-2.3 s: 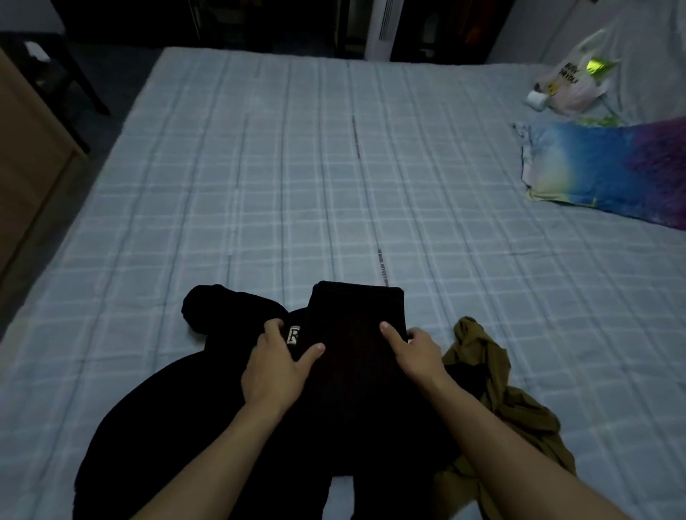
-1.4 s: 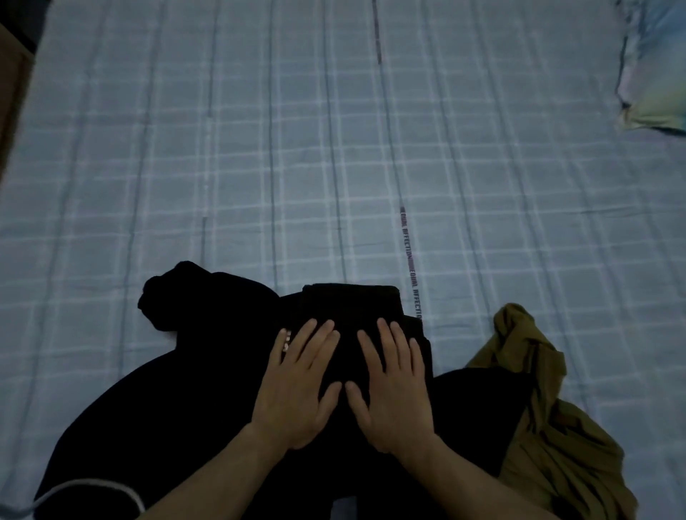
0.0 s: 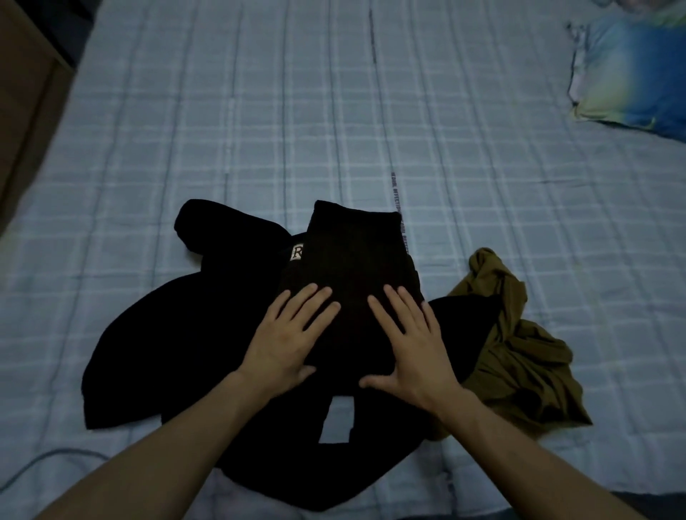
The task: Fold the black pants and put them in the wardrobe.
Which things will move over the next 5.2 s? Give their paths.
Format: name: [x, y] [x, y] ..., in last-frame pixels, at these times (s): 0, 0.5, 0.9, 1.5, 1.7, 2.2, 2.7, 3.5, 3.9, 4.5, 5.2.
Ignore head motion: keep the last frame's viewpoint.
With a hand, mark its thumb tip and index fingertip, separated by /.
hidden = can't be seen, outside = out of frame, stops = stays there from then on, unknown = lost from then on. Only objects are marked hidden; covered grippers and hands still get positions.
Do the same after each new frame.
black pants: [352, 298] [360, 261] [363, 252] [209, 148] outside hidden hidden hidden hidden hidden outside
left hand: [311, 387]/[330, 308] [326, 330]/[351, 255] [329, 290]/[346, 242] [166, 197]/[122, 141] unknown
right hand: [359, 380]/[373, 296] [391, 320]/[390, 246] [394, 320]/[408, 247] [297, 216]/[281, 115] outside unknown

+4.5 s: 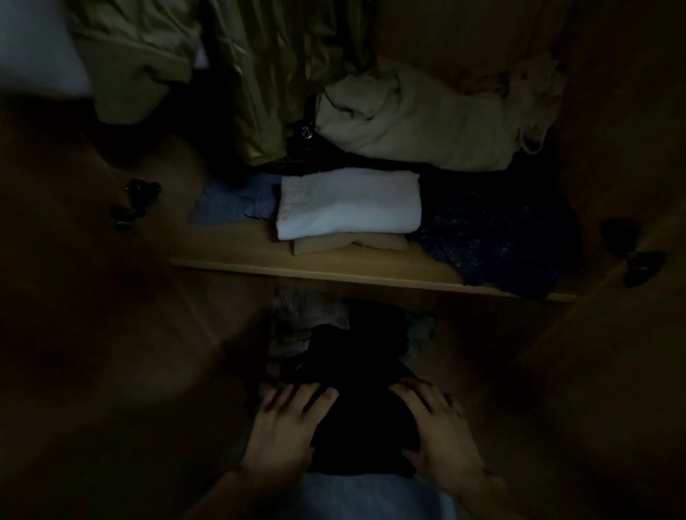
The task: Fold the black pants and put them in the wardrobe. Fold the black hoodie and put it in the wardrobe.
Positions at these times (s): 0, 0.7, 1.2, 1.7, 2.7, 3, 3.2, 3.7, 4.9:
black pants: [360, 405] [370, 390] [392, 351] [379, 365] [382, 368] [382, 368] [382, 368] [382, 368] hidden
left hand: [321, 467]/[336, 403] [340, 422]/[358, 389] [364, 377]/[375, 366] [354, 408]/[369, 385] [375, 373]/[365, 364] [375, 372]/[360, 367] [378, 374]/[359, 364] [416, 439]/[403, 385] unknown
right hand: [400, 459]/[390, 387] [383, 411]/[383, 383] [404, 381]/[404, 362] [396, 393]/[392, 379] [390, 386]/[403, 362] [396, 387]/[411, 356] [396, 399]/[413, 361] outside/[522, 491] unknown

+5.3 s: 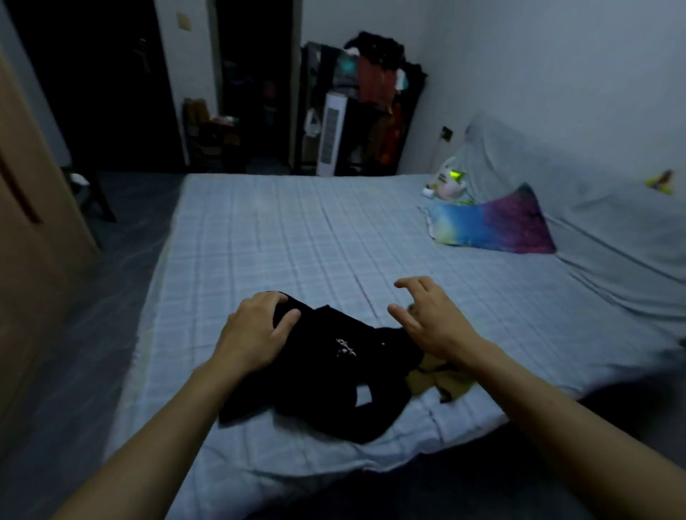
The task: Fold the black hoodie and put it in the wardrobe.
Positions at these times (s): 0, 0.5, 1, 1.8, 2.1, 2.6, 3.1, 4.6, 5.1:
black hoodie with white print: [319, 370] [319, 370] [319, 370] [319, 370] [319, 370] [319, 370] [317, 372] [353, 239] [364, 240]
left hand: [298, 309]/[287, 306] [429, 317]/[409, 313] [454, 295]/[439, 285] [342, 282]/[334, 282] [301, 314]/[292, 316] [278, 370]/[263, 370] [239, 388]/[233, 389] [364, 150]/[356, 144] [335, 163]/[332, 164]
right hand: [391, 305]/[397, 284] [514, 311]/[515, 297] [534, 315]/[533, 306] [430, 290]/[430, 282] [385, 299]/[382, 292] [341, 341]/[334, 334] [316, 352]/[316, 355] [366, 211]/[366, 200] [393, 187]/[393, 188]

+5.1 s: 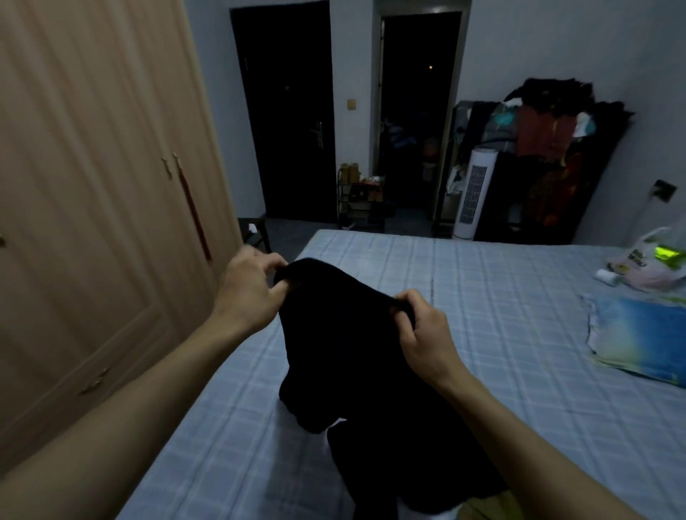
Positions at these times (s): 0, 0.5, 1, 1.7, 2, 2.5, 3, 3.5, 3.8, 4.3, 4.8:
black hoodie with white print: [359, 370] [306, 443] [272, 447] [251, 457] [213, 515] outside [338, 294] [360, 121] [373, 227] [374, 475] [393, 502]
left hand: [296, 273]/[293, 273] [238, 347]/[246, 336] [208, 303]/[200, 311] [78, 305]/[69, 308] outside outside [201, 132]/[201, 138] outside [241, 166]/[241, 160] [232, 513]/[242, 512] [230, 465]/[230, 461]
right hand: [398, 309]/[392, 312] [353, 390]/[342, 393] outside [479, 496]/[463, 474] [604, 422]/[584, 380] unknown

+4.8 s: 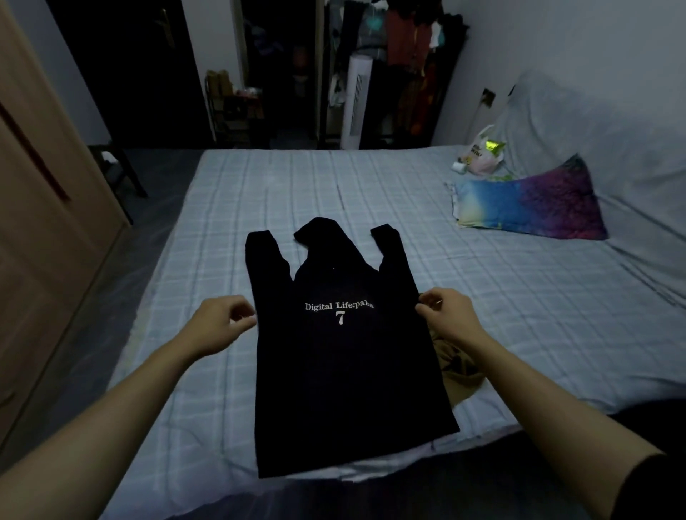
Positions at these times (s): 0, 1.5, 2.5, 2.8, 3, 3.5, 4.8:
black hoodie with white print: [343, 359] [343, 359] [338, 314] [338, 288] [340, 301] [340, 295] [343, 297]
left hand: [254, 320]/[253, 318] [296, 257]/[295, 256] [312, 221]/[308, 218] [314, 222]/[310, 215] [322, 265]/[316, 256] [305, 266]/[305, 266] [310, 264]/[306, 258]
right hand: [417, 305]/[419, 302] [370, 249]/[371, 249] [346, 234]/[343, 229] [349, 227]/[345, 223] [358, 248]/[350, 242] [363, 262]/[361, 258] [370, 263]/[375, 256]

